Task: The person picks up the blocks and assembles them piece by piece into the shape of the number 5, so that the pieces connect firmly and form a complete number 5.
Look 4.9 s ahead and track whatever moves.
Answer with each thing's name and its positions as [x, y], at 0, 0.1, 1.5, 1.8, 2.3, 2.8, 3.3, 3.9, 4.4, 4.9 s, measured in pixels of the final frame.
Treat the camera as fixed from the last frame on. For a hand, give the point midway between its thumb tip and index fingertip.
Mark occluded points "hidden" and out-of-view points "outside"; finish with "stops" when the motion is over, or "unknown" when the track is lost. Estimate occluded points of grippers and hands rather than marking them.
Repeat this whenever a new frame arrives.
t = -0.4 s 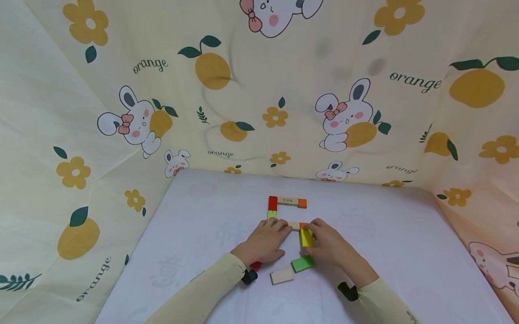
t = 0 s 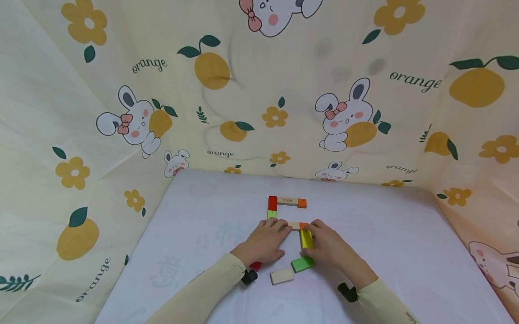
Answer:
right hand: [306, 242] [306, 242] [304, 230] [303, 231] [303, 232] [307, 228] [310, 241] stops

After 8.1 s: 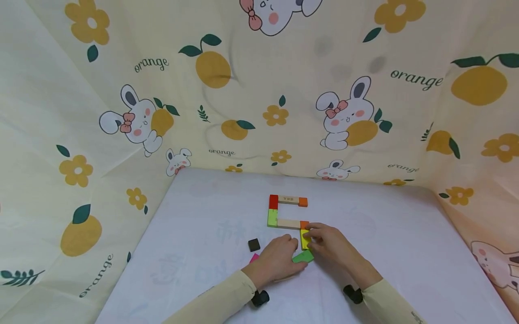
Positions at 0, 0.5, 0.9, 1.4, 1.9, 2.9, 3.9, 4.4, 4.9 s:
left hand: [306, 259] [303, 256] [293, 274] [291, 277] [290, 274] [290, 267] [285, 250] [264, 247] [265, 263]
right hand: [311, 241] [312, 239] [315, 260] [312, 266] [312, 267] [311, 267] [309, 263] [302, 272] [296, 276]

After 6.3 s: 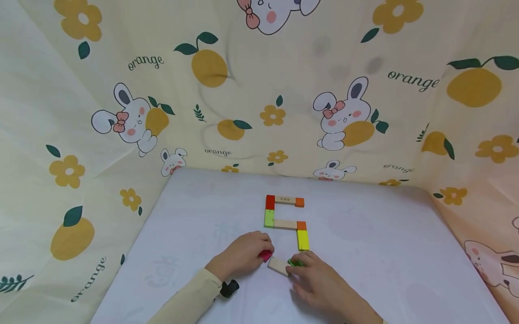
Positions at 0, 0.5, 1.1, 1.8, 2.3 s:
left hand: [274, 256] [275, 257] [271, 247] [260, 248] [267, 244]

